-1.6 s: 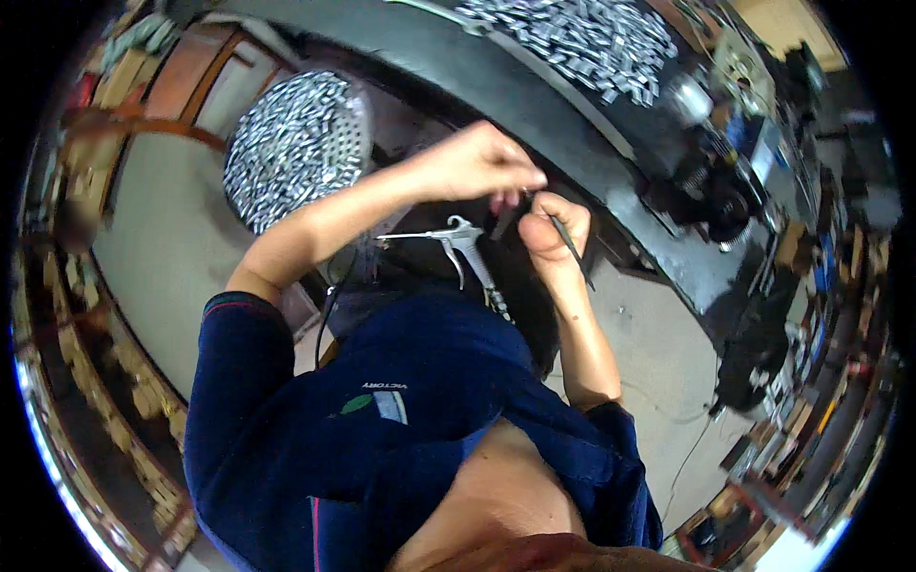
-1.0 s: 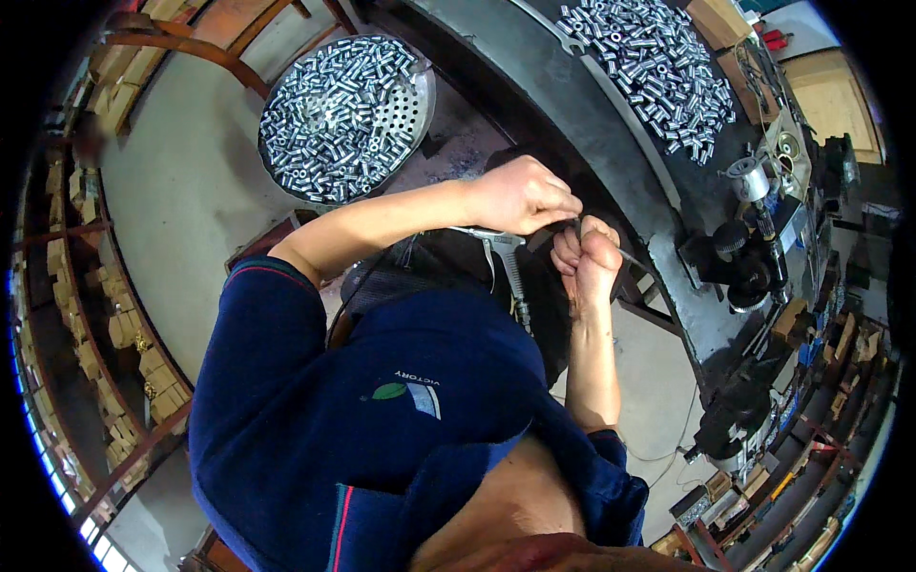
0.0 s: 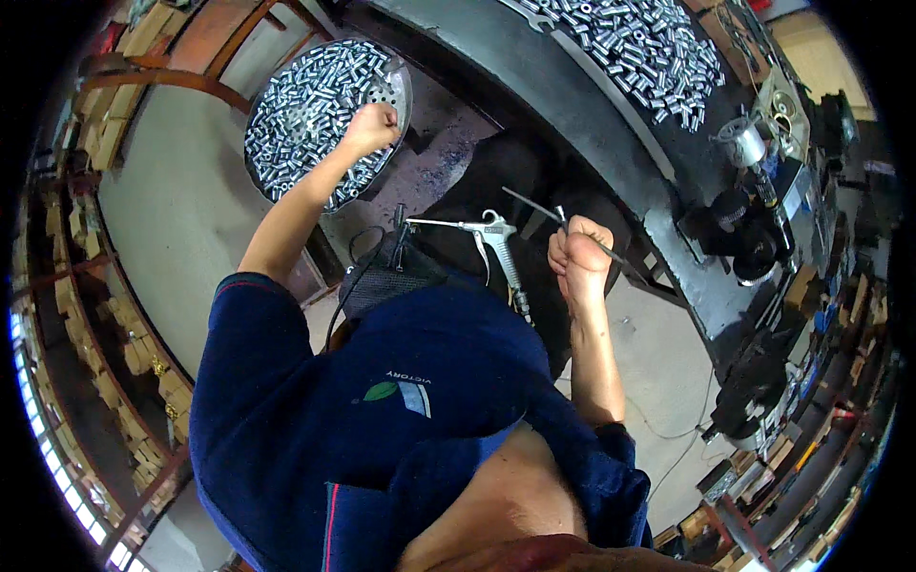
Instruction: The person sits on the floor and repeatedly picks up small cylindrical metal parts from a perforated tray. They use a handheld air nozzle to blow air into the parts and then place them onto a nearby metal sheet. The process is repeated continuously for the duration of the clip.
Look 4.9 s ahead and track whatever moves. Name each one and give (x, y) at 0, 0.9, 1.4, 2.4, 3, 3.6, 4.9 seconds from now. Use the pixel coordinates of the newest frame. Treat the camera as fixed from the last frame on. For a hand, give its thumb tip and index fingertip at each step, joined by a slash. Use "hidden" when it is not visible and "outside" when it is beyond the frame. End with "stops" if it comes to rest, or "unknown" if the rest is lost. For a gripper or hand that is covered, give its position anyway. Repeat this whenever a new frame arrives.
long thin metal file: (575, 230) (530, 232) (534, 230) (571, 253) (553, 235) (559, 266) (551, 259)
small metal plug gauge: (561, 216) (506, 207) (513, 206) (534, 231) (518, 212) (533, 242) (528, 241)
small cylindrical metal part: hidden (479, 188) (499, 190) (474, 169) (477, 163) (607, 48) hidden
left hand: (397, 130)/(396, 126) (483, 168)/(483, 189) (502, 203)/(508, 188) (467, 174)/(482, 160) (474, 168)/(489, 154) (619, 66)/(618, 46) (366, 154)/(364, 147)
right hand: (565, 234)/(583, 254) (505, 238)/(526, 245) (509, 231)/(532, 242) (543, 263)/(571, 279) (526, 244)/(555, 250) (537, 276)/(560, 284) (534, 267)/(556, 279)

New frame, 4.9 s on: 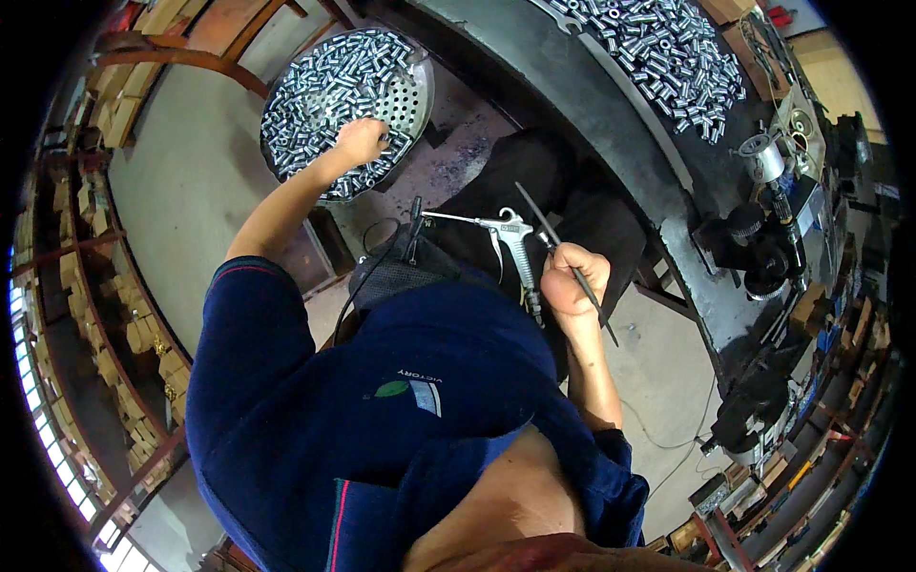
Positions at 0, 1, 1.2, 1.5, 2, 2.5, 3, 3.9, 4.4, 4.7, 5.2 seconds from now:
long thin metal file: (567, 260) (552, 244) (560, 244) (565, 243) (597, 259) (581, 254) (612, 270) (582, 259) (580, 257) (575, 262) (568, 256)
small metal plug gauge: (545, 240) (530, 225) (541, 220) (547, 219) (574, 230) (545, 222) (592, 245) (562, 238) (561, 238) (556, 242) (544, 235)
small cylindrical metal part: (384, 139) (519, 213) (532, 206) (543, 205) (517, 162) (517, 173) (599, 97) hidden hidden hidden hidden
left hand: (383, 144)/(382, 137) (507, 219)/(534, 207) (530, 220)/(547, 213) (547, 199)/(550, 207) (519, 173)/(532, 162) (506, 174)/(531, 164) (597, 105)/(607, 92) (369, 126)/(374, 114) (374, 120)/(371, 123) (376, 118)/(371, 119) (424, 131)/(432, 124)
right hand: (549, 267)/(571, 280) (533, 248)/(551, 256) (538, 250)/(553, 258) (544, 248)/(558, 252) (573, 266)/(597, 276) (551, 251)/(576, 262) (587, 274)/(609, 291) (563, 259)/(588, 281) (560, 262)/(582, 278) (555, 262)/(579, 283) (551, 261)/(572, 274)

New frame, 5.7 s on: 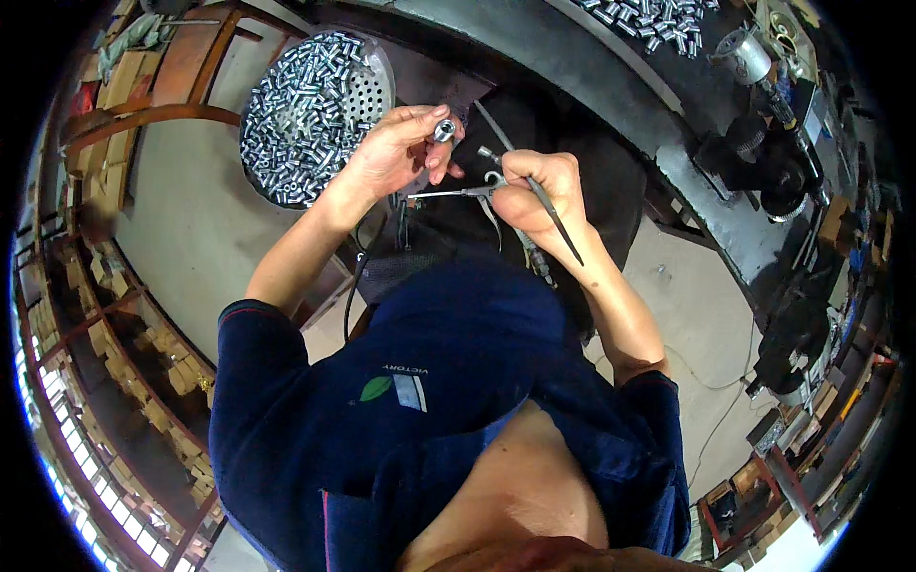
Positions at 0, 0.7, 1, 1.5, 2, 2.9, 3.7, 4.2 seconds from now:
long thin metal file: (530, 180) (538, 176) (530, 175) (542, 167) (570, 195) (577, 190) (584, 207) (589, 214)
small metal plug gauge: (490, 156) (510, 148) (506, 151) (513, 145) (533, 173) (533, 170) (548, 186) (562, 193)
small cylindrical metal part: (445, 130) (490, 133) (488, 138) (496, 131) (443, 98) (454, 108) (497, 48) hidden
left hand: (437, 104)/(458, 134) (486, 142)/(496, 123) (485, 118)/(478, 143) (497, 135)/(506, 130) (445, 105)/(451, 88) (447, 116)/(460, 96) (503, 58)/(500, 38) outside
right hand: (506, 193)/(537, 191) (512, 187)/(539, 186) (508, 186)/(531, 188) (507, 167)/(523, 181) (547, 206)/(582, 214) (549, 210)/(586, 219) (557, 223)/(587, 231) (562, 228)/(583, 235)

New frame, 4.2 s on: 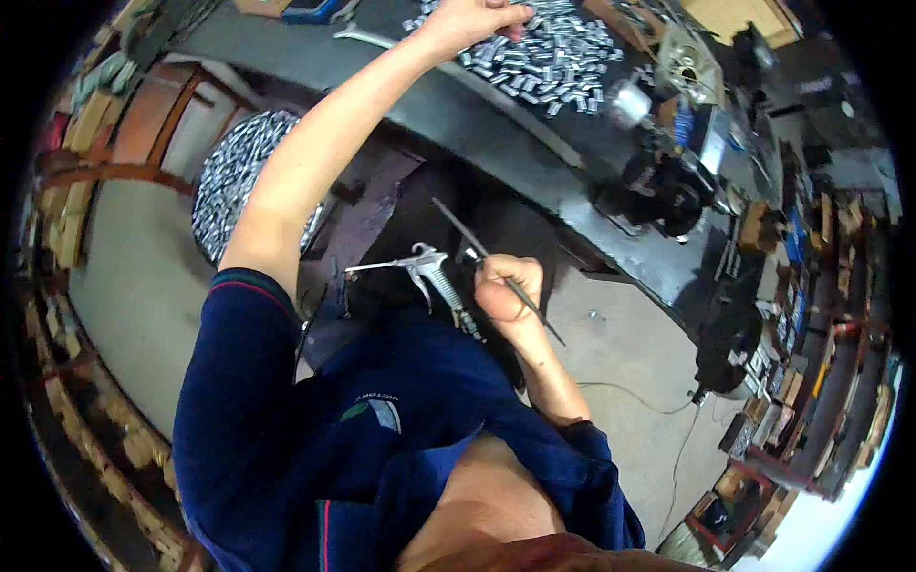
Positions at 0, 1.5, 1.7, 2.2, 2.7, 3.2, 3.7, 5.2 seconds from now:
long thin metal file: (499, 272) (447, 270) (442, 267) (448, 261) (466, 294) (478, 264) (510, 280) (461, 264)
small metal plug gauge: (474, 256) (416, 251) (413, 248) (423, 247) (435, 286) (446, 248) (487, 264) (428, 247)
small cylindrical metal part: hidden (371, 230) (396, 240) (407, 233) (383, 208) (409, 198) hidden hidden
left hand: (514, 10)/(516, 0) (365, 212)/(379, 234) (387, 221)/(395, 237) (414, 246)/(418, 231) (377, 217)/(387, 199) (404, 204)/(416, 188) (534, 31)/(542, 17) (369, 225)/(385, 208)
right hand: (476, 287)/(496, 290) (430, 283)/(453, 279) (422, 280)/(442, 276) (423, 271)/(450, 272) (452, 316)/(480, 311) (456, 276)/(484, 276) (481, 291)/(506, 302) (439, 278)/(467, 277)

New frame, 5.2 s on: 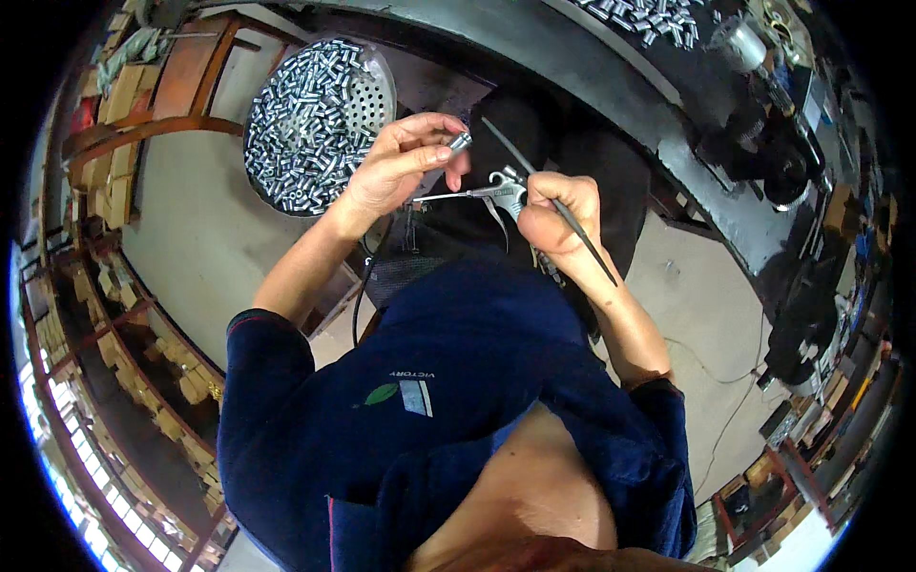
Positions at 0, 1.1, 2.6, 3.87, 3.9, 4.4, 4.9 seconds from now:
long thin metal file: (552, 199) (543, 198) (561, 212) (597, 227) (596, 227) (574, 218) (575, 221)
small metal plug gauge: (515, 177) (512, 172) (515, 189) (570, 206) (572, 207) (548, 203) (548, 204)
small cylindrical metal part: (459, 143) (495, 157) (441, 113) hidden hidden hidden hidden
left hand: (445, 150)/(464, 131) (496, 175)/(503, 155) (440, 122)/(444, 103) outside outside (355, 123)/(358, 112) (379, 128)/(361, 123)
right hand: (526, 213)/(558, 214) (517, 209)/(536, 212) (535, 240)/(573, 228) (569, 237)/(594, 252) (571, 235)/(595, 252) (549, 225)/(583, 241) (553, 227)/(580, 242)

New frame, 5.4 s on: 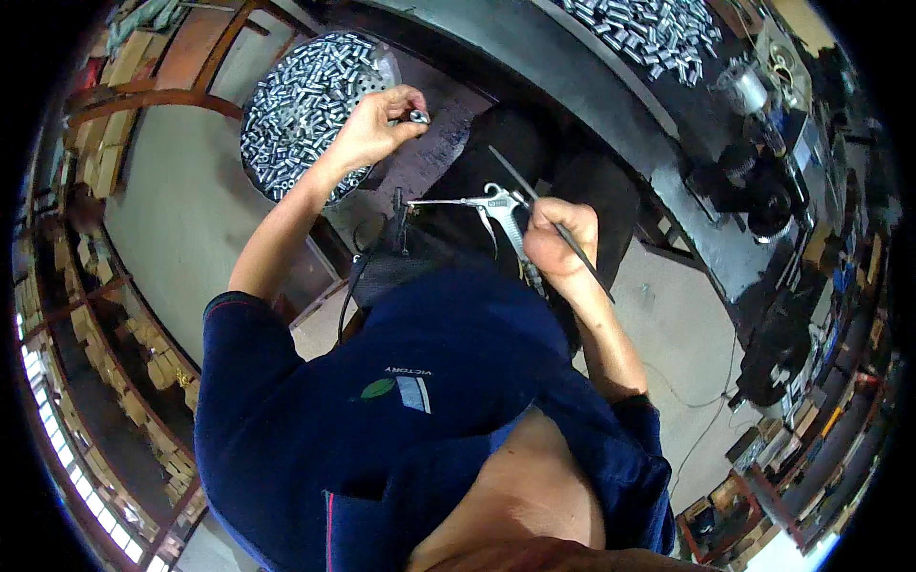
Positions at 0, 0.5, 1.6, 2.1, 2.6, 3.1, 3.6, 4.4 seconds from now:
long thin metal file: (554, 223) (532, 212) (566, 235) (582, 232) (593, 254) (565, 241) (566, 242) (552, 229)
small metal plug gauge: (521, 200) (504, 188) (527, 216) (552, 206) (568, 231) (541, 222) (541, 225) (519, 208)
small cylindrical metal part: (418, 117) (485, 177) (468, 141) (493, 115) hidden hidden hidden hidden
left hand: (422, 127)/(421, 112) (475, 189)/(497, 173) (465, 149)/(481, 131) (494, 121)/(504, 107) (674, 10)/(676, 1) (346, 110)/(349, 94) (359, 139)/(352, 139) (402, 120)/(409, 127)
right hand: (530, 234)/(556, 239) (508, 221)/(525, 223) (537, 247)/(572, 251) (551, 241)/(582, 248) (570, 261)/(596, 275) (546, 248)/(579, 262) (550, 251)/(572, 263) (532, 242)/(560, 245)

